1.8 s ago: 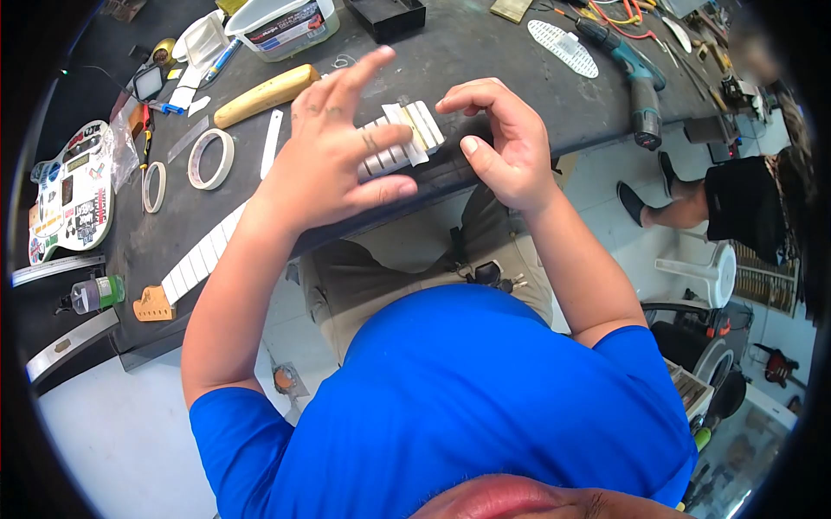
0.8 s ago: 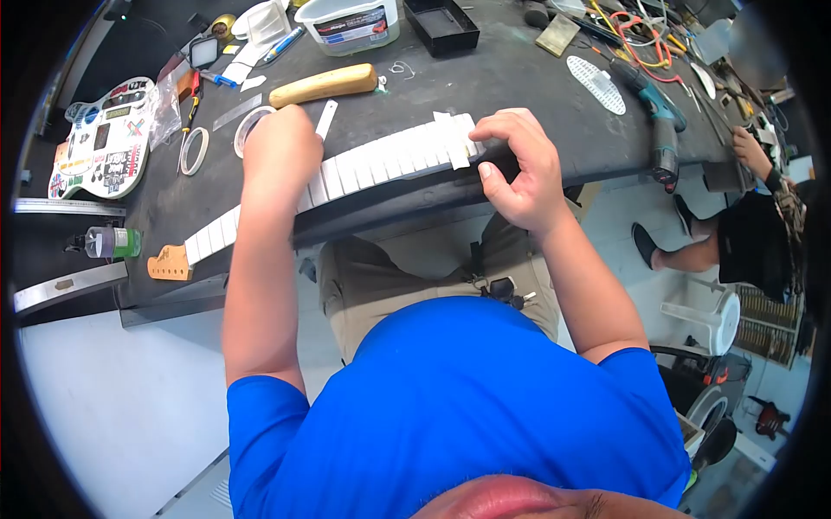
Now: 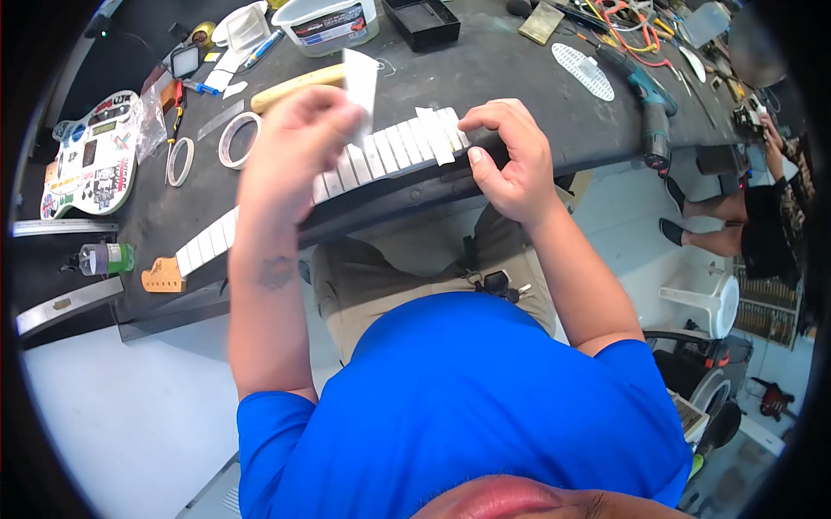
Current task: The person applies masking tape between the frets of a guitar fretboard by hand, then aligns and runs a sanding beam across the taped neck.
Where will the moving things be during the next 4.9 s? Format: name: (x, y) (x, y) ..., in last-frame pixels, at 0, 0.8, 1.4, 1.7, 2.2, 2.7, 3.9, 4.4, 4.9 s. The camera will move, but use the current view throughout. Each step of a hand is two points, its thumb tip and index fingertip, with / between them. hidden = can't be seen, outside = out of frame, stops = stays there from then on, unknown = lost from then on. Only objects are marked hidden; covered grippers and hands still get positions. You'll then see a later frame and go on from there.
thin steel blade: (360, 93) (408, 143) (434, 176) (385, 158) (319, 137) stops
strip of masking tape: (434, 136) (434, 136) (434, 136) (434, 136) (434, 136) (424, 97) (436, 56) stops
left hand: (357, 107)/(350, 103) (407, 137)/(402, 132) (430, 186)/(424, 180) (439, 229)/(436, 223) (423, 139)/(419, 126) (417, 149)/(418, 129) (436, 168)/(418, 113) (435, 167)/(420, 112) (440, 161)/(419, 112)
right hand: (477, 152)/(470, 127) (475, 152)/(471, 127) (478, 150)/(473, 126) (482, 147)/(475, 126) (455, 142)/(455, 135) (418, 63)/(426, 65) (442, 44)/(445, 54) stops

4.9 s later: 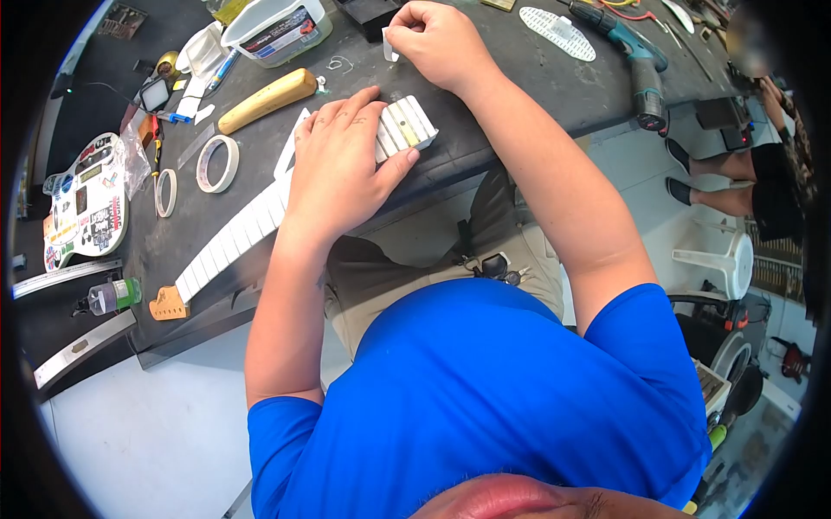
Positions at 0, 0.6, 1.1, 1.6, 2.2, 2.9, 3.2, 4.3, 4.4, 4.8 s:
strip of masking tape: (388, 45) (388, 48) (388, 49) (388, 51) (388, 50) (397, 101) (397, 114) (396, 123) stops
left hand: (406, 154)/(377, 106) (404, 151)/(401, 146) (403, 158)/(404, 152) (401, 164)/(406, 161) (405, 153)/(390, 152) (377, 95)/(373, 80) (393, 94)/(383, 73) (385, 94)/(367, 81) stops
right hand: (388, 31)/(395, 42) (388, 33)/(397, 42) (386, 36)/(395, 42) (383, 39)/(396, 43) (384, 39)/(395, 42) (411, 91)/(406, 77) (415, 123)/(408, 113) (425, 149)/(419, 143) (425, 149)/(418, 142) (424, 156)/(419, 148)

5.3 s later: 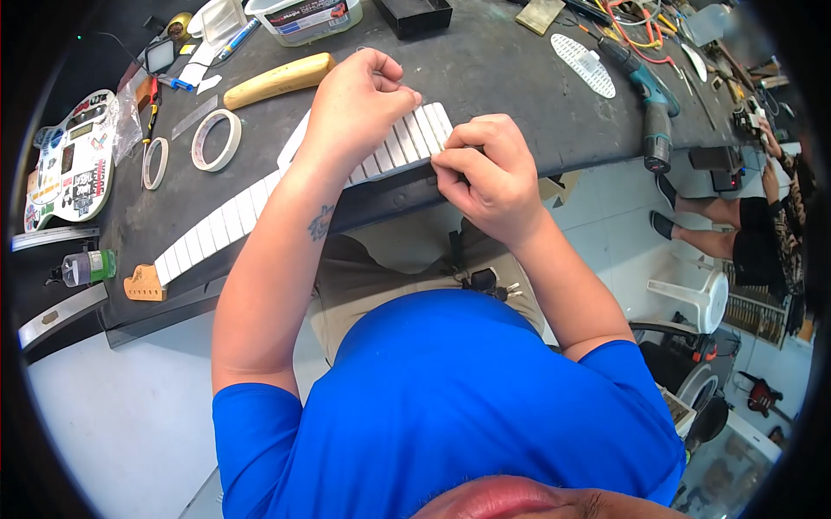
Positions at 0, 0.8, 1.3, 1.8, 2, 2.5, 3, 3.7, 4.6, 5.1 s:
left hand: (414, 95)/(394, 79) (411, 95)/(391, 82) (408, 96)/(390, 86) (399, 108)/(411, 104) (405, 108)/(414, 109) (424, 134)/(413, 114) (424, 135)/(411, 112) (419, 152)/(413, 107) (417, 158)/(411, 110) (416, 158)/(407, 114)

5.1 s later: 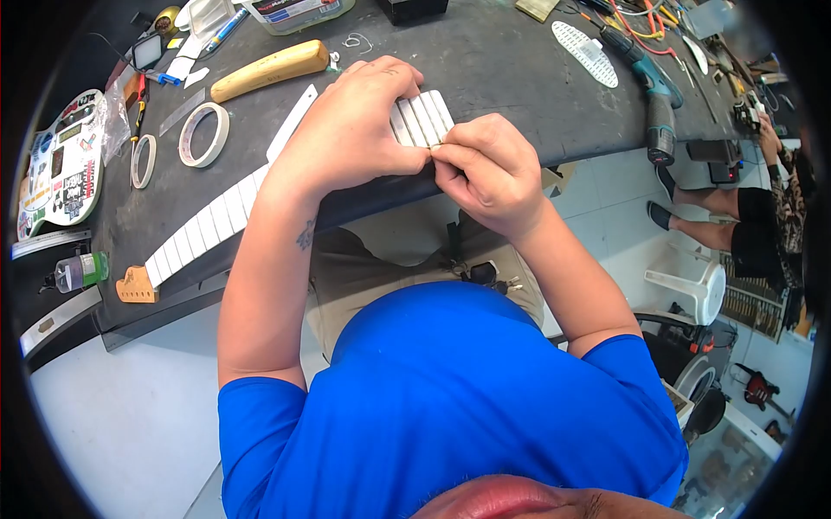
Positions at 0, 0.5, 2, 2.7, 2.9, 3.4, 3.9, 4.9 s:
strip of masking tape: (423, 122) (432, 116) hidden hidden (479, 120) stops
taped guitar neck: (258, 186) (258, 186) (258, 186) (258, 186) (258, 186) (273, 176) (294, 176) (294, 176)
left hand: (413, 148)/(403, 102) (424, 139)/(405, 102) (439, 141)/(415, 110) (459, 159)/(423, 82) (308, 210)/(274, 152) (217, 246)/(181, 218) (257, 154)/(246, 143) (225, 54)/(218, 46)
right hand: (445, 160)/(442, 148) (445, 172)/(450, 158) (459, 155)/(453, 145) (509, 220)/(525, 226) (531, 170)/(520, 167) (520, 165)/(513, 161) (515, 162)/(509, 166) (529, 225)/(538, 221)

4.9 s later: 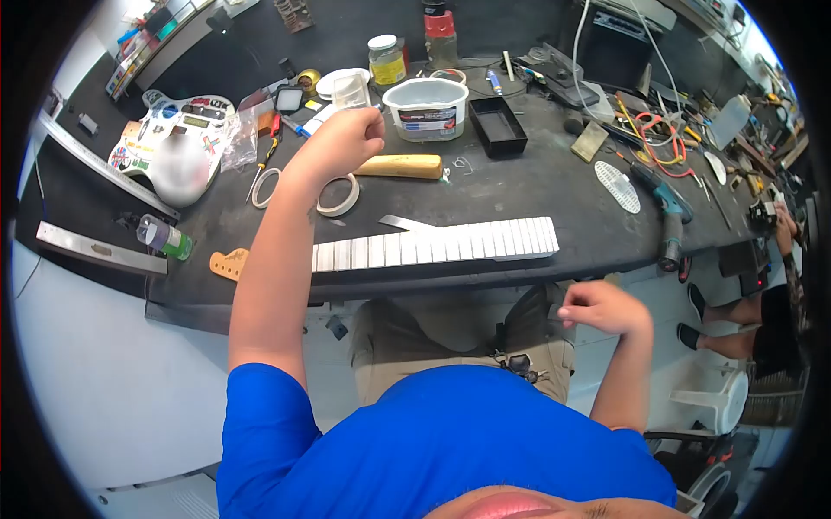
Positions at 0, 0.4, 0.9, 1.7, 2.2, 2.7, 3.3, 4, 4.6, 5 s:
thin steel blade: (410, 224) (410, 224) (410, 224) (410, 224) (410, 224) (418, 226) (398, 124) (382, 148) stops
taped guitar neck: (392, 249) (392, 249) (392, 249) (392, 249) (392, 249) (392, 249) (392, 249) (400, 228) (409, 228) (407, 224)
white plastic tub with label: (426, 110) (430, 111) (425, 108) (424, 97) stops
left hand: (380, 142)/(375, 133) (414, 126)/(398, 111) (409, 128)/(390, 114) (415, 109)/(395, 100) (396, 208)/(399, 198) (397, 230)/(395, 222) (379, 128)/(384, 115) (339, 262)/(310, 232) (354, 257)/(319, 220) (351, 256)/(318, 220)
right hand: (562, 314)/(569, 315) (573, 164)/(578, 174) (575, 166)/(580, 173) (577, 164)/(580, 171) (575, 164)/(578, 172) (578, 162)/(581, 170) (580, 160)/(584, 169) (563, 175)/(562, 163) unknown

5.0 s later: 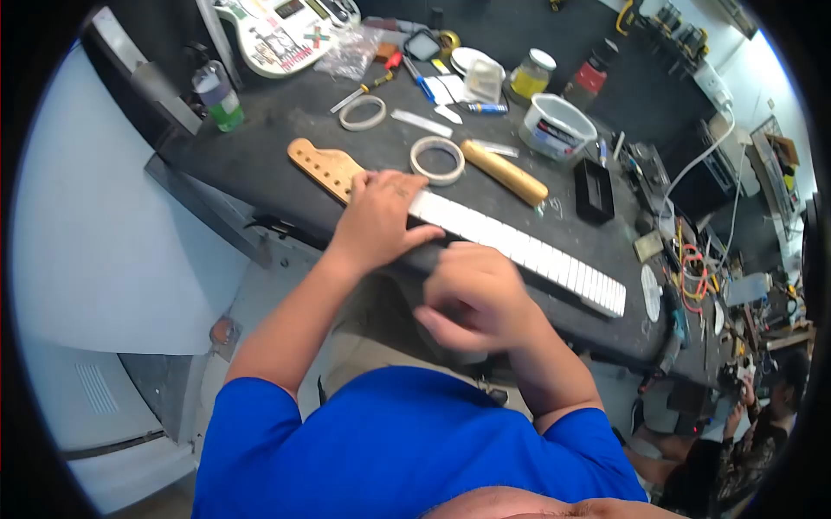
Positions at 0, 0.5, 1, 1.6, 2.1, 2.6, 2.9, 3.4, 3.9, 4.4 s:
long metal sanding beam: (143, 71) (143, 71) (143, 71) (144, 70) (65, 190) (98, 202) (523, 219) (564, 302) (538, 239) (520, 234)
left hand: (435, 233)/(424, 179) (436, 232)/(425, 186) (436, 234)/(423, 181) (165, 82)/(149, 91) (90, 210)/(110, 178) (171, 269)/(210, 208) (371, 271)/(390, 216) (385, 278)/(420, 232) (416, 200)/(416, 179) (420, 201)/(420, 181)
right hand: (426, 319)/(442, 307) (421, 296)/(435, 295) (422, 293)/(433, 292) (428, 279)/(438, 282) (423, 281)/(435, 285) (460, 306)/(469, 311) (618, 309)/(597, 277) (667, 308)/(664, 292) (632, 281)/(626, 276) (627, 286)/(623, 283)

